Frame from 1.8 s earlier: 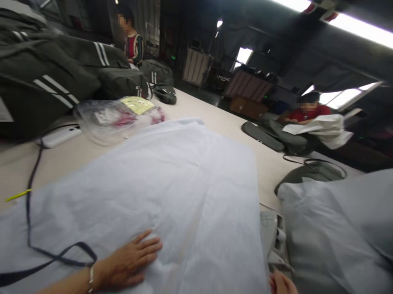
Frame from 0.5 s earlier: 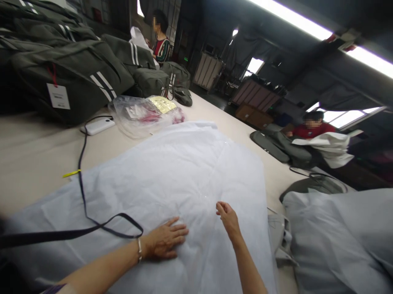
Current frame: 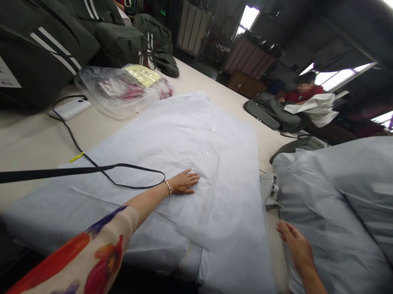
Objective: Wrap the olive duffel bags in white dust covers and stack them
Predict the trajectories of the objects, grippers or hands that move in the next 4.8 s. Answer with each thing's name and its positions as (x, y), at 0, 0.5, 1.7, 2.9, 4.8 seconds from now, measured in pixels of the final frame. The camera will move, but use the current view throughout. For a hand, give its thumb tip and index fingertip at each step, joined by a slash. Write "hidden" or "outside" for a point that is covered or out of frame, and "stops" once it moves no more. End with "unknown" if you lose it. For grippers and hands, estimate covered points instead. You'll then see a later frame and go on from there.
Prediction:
left hand: (194, 193)/(199, 183) (196, 200)/(200, 184) (191, 205)/(200, 185) (196, 196)/(202, 182) (93, 182)/(103, 173)
right hand: (281, 222)/(279, 223) (287, 203)/(286, 204) unknown

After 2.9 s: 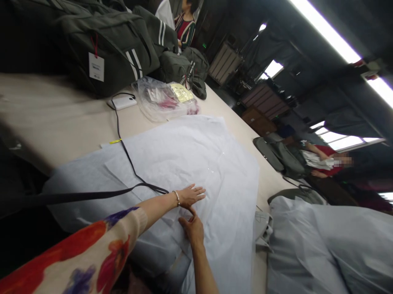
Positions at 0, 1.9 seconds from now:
left hand: (196, 210)/(205, 198) (122, 166)/(131, 162)
right hand: (182, 220)/(187, 222) (177, 226)/(173, 219)

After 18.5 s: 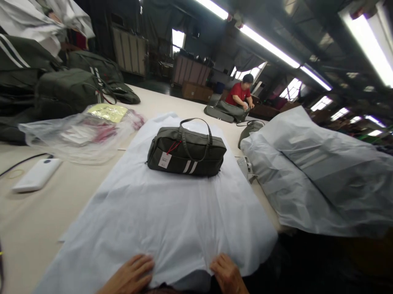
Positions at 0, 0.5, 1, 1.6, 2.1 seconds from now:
white dust cover sheet: (175, 204) (168, 192) (168, 192) (175, 126) (180, 122)

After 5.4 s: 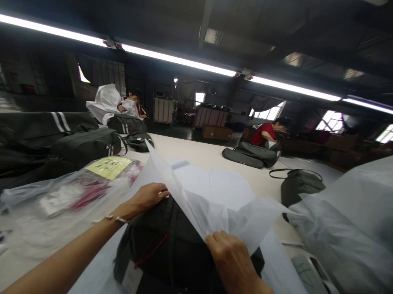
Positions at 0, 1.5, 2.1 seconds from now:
olive duffel bag with white stripes and hang tag: (178, 249) (180, 270) (180, 270)
white dust cover sheet: (206, 208) (183, 226) (186, 226)
left hand: (168, 191)/(168, 191) (147, 215)/(143, 213) (191, 245)/(203, 226)
right hand: (222, 245)/(212, 250) (222, 268)/(211, 255) (284, 289)/(280, 276)

